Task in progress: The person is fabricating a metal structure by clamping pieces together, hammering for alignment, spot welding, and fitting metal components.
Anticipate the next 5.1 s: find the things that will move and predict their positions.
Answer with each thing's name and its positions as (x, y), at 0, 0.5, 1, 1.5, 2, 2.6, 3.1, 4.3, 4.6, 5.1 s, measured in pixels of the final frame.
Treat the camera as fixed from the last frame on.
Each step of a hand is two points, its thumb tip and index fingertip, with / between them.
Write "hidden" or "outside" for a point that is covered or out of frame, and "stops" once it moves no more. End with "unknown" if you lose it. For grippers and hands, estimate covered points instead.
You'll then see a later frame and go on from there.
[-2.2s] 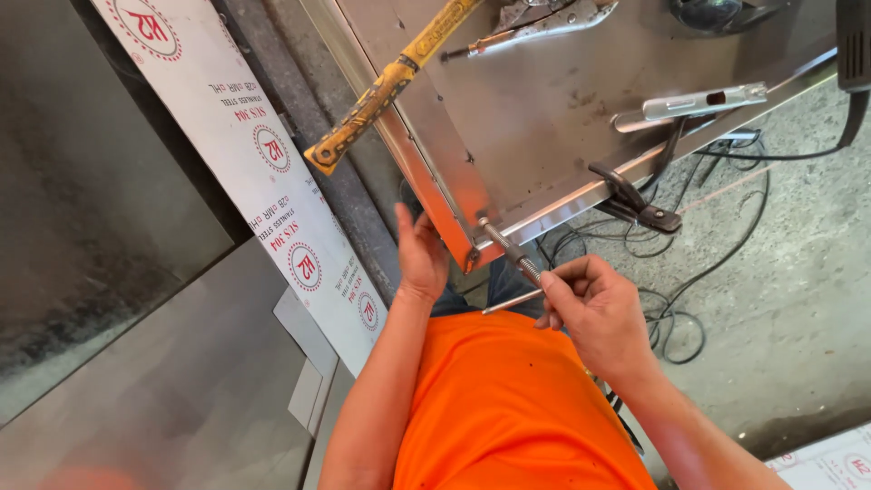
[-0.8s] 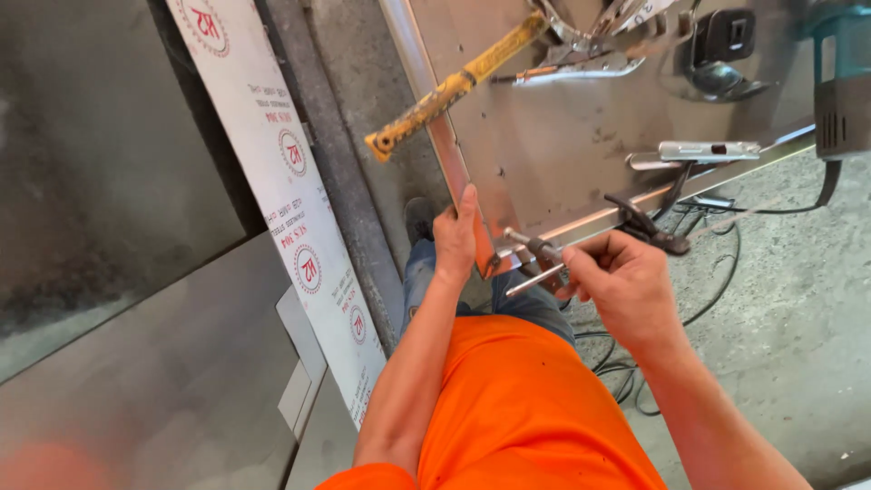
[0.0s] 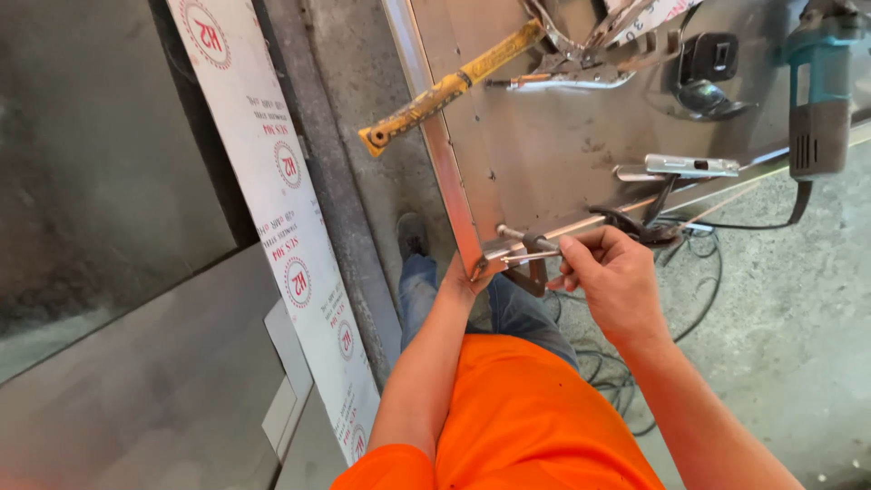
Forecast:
metal C-clamp: (535, 253) (527, 256) (513, 260) (518, 258) (526, 250) (532, 247) (535, 243) (517, 244) (505, 250) (508, 255)
left hand: (477, 226)/(497, 222) (486, 251)/(493, 245) (470, 250)/(482, 239) (461, 247)/(473, 237) (463, 245)/(473, 229) (465, 242)/(475, 228) (467, 241)/(476, 226) (469, 237)/(477, 223) (464, 238)/(477, 225) (471, 236)/(483, 223)
right hand: (567, 239)/(566, 250) (530, 246)/(538, 237) (512, 241)/(532, 244) (568, 232)/(531, 214) (529, 329)/(513, 257) (525, 328)/(506, 254) (537, 292)/(518, 228) (517, 217)/(537, 215) (505, 244)/(475, 220) (512, 237)/(452, 244)

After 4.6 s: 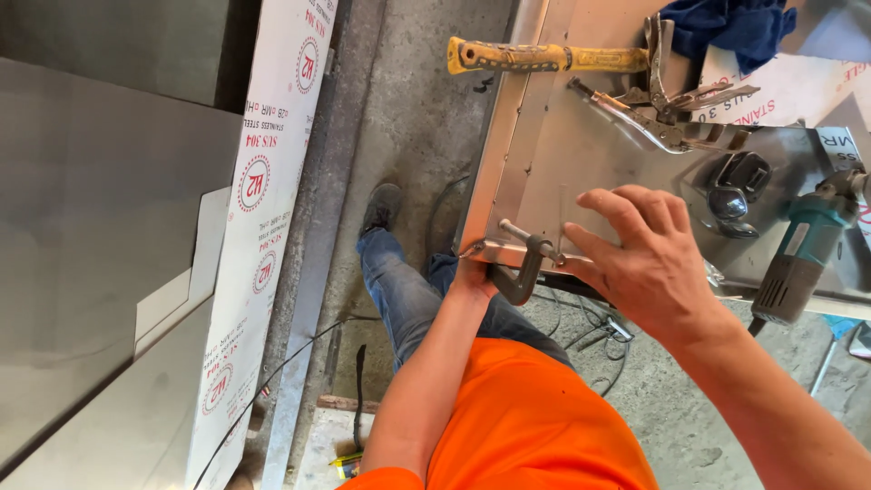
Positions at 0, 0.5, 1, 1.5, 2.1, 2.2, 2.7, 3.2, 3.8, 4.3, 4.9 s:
metal C-clamp: (533, 261) (534, 267) (535, 260) (536, 266) (540, 266) (541, 267) (540, 266) (540, 271) (530, 260) (521, 271) (521, 290)
left hand: (482, 226)/(500, 220) (490, 228)/(505, 221) (484, 228)/(498, 228) (481, 230)/(497, 225) (481, 227)/(496, 221) (480, 224)/(497, 218) (479, 226)/(493, 222) (477, 229)/(492, 225) (468, 221)/(493, 218) (442, 226)/(471, 226) (465, 236)/(483, 231)
right hand: (571, 263)/(562, 225) (582, 260)/(525, 237) (546, 267)/(580, 279) (550, 279)/(567, 264) (559, 275)/(585, 274) (563, 272)/(581, 283) (561, 254)/(584, 273) (559, 285)/(576, 268) (526, 306)/(534, 285) (556, 280)/(585, 226) (539, 310)/(565, 314)

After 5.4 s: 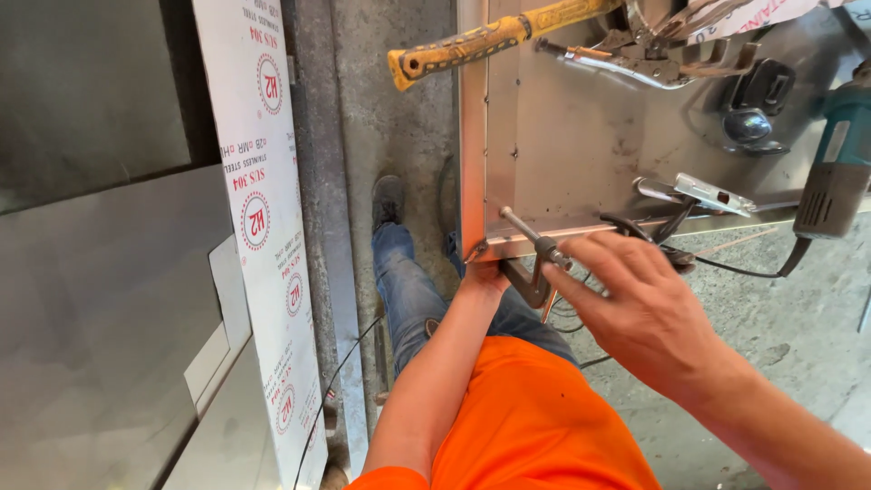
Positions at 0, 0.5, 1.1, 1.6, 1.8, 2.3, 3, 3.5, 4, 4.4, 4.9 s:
metal C-clamp: (542, 264) (545, 266) (539, 266) (543, 261) (525, 262) (505, 267) (505, 267) (501, 262) stops
black welding electrode holder with rod: (664, 252) (664, 252) (664, 252) (664, 252) (664, 252) (663, 277) (736, 318) (650, 283) (638, 277) stops
left hand: (485, 215)/(501, 207) (484, 218)/(500, 210) (479, 223)/(498, 216) (473, 216)/(497, 209) (467, 211)/(489, 206) (389, 236)/(394, 239) (602, 320)/(585, 294) (628, 337)/(593, 280) (623, 330)/(582, 269) stops
right hand: (593, 286)/(559, 250) (560, 239)/(573, 261) (556, 277)/(579, 246) (553, 260)/(605, 278) (561, 278)/(600, 255) (620, 283)/(640, 270) (708, 346)/(683, 304) (628, 317)/(609, 299) (616, 317)/(599, 298) stops

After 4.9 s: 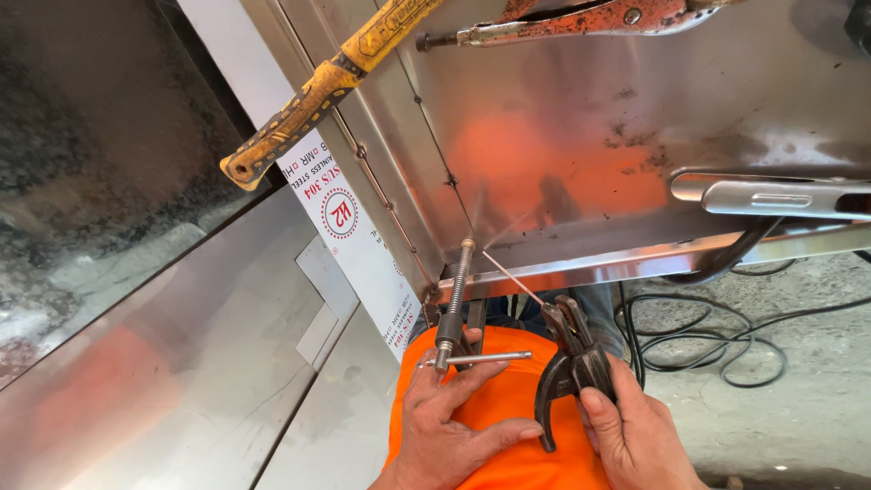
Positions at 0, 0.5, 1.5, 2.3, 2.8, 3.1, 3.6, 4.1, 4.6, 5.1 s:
metal C-clamp: (452, 325) (451, 325) (448, 326) (448, 329) (449, 331) (450, 335) (449, 325) (473, 347) stops
black welding electrode holder with rod: (582, 357) (581, 358) (583, 369) (576, 362) (575, 360) (580, 370) (596, 371) (680, 373) (646, 334) (645, 331)
left hand: (534, 434)/(499, 360) (532, 431)/(498, 360) (534, 440)/(496, 361) (529, 434)/(499, 368) (528, 432)/(499, 369) (535, 444)/(500, 372) (527, 428)/(492, 366) (446, 384)/(425, 365) (390, 197)/(429, 188) (413, 205)/(438, 194)
right hand: (583, 389)/(587, 351) (581, 388)/(585, 351) (590, 404)/(589, 363) (581, 398)/(587, 352) (578, 393)/(584, 351) (585, 404)/(575, 359) (596, 397)/(602, 355) (634, 364)/(670, 344) (610, 324)/(651, 320) (604, 322)/(649, 315)

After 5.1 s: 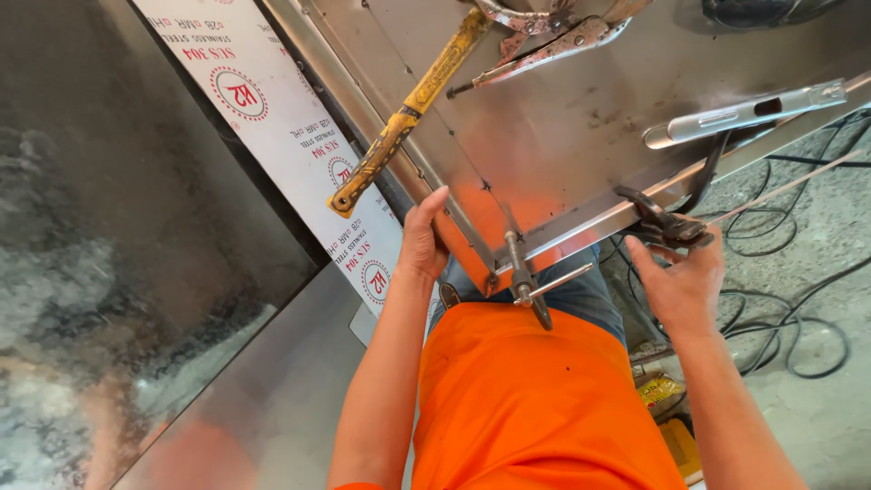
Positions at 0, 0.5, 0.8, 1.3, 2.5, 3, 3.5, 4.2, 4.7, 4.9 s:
metal C-clamp: (524, 282) (524, 282) (524, 282) (505, 280) (490, 294) (497, 297) (484, 298) (491, 275) (478, 274) (475, 270)
black welding electrode holder with rod: (666, 225) (672, 216) (659, 217) (638, 202) stops
left hand: (439, 191)/(457, 187) (495, 181)/(391, 167) (478, 185)/(383, 172) (525, 328)/(517, 306) (520, 319)/(494, 312) (524, 325)/(499, 327) (514, 310)/(499, 320) (387, 182)/(391, 186) (393, 168)/(403, 178) (400, 175)/(414, 189)
right hand: (632, 240)/(667, 218) (644, 227)/(668, 211) (635, 226)/(660, 205) (592, 280)/(602, 270) (527, 319)/(505, 304) (508, 341)/(484, 274) (466, 304)/(451, 271) (496, 299)/(484, 275) (471, 311)/(464, 287) (459, 308)/(458, 283)

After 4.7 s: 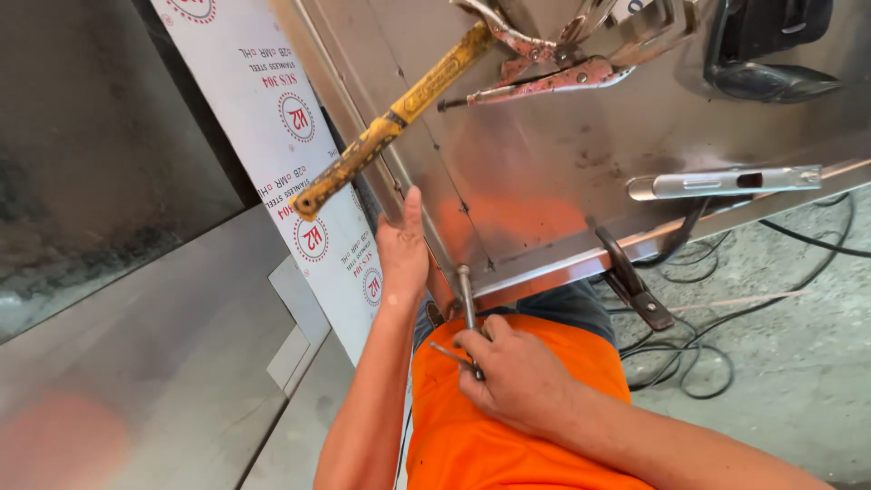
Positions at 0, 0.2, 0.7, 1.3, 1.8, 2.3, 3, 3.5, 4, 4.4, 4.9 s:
metal C-clamp: (471, 320) (468, 315) (463, 328) (457, 338) stops
black welding electrode holder with rod: (636, 289) (636, 289) (636, 289) (665, 312) (645, 311) (683, 301) (692, 291) (631, 273) (567, 265) (560, 244) (548, 246)
yellow-handled hammer: (399, 116) (399, 116) (399, 116) (399, 116) (370, 109) (382, 286) (390, 305) (385, 289) (393, 286) (391, 279) (418, 286)
left hand: (412, 192)/(412, 197) (415, 200)/(421, 212) (424, 203)/(419, 208) (372, 242)/(360, 243) (415, 119)/(388, 110) (419, 304)/(396, 275) (434, 292)/(421, 282) (427, 256)/(417, 257) (426, 244)/(408, 250) (420, 239)/(417, 250) (441, 253)/(430, 253)
right hand: (466, 365)/(463, 337) (454, 359)/(456, 331) (438, 378)/(454, 329) (618, 304)/(649, 293) (624, 300)/(664, 282) (630, 291)/(656, 271) (653, 328)/(635, 295) (618, 324)/(603, 284) (572, 321)/(559, 283) (568, 305)/(557, 269) (556, 305)/(548, 274)

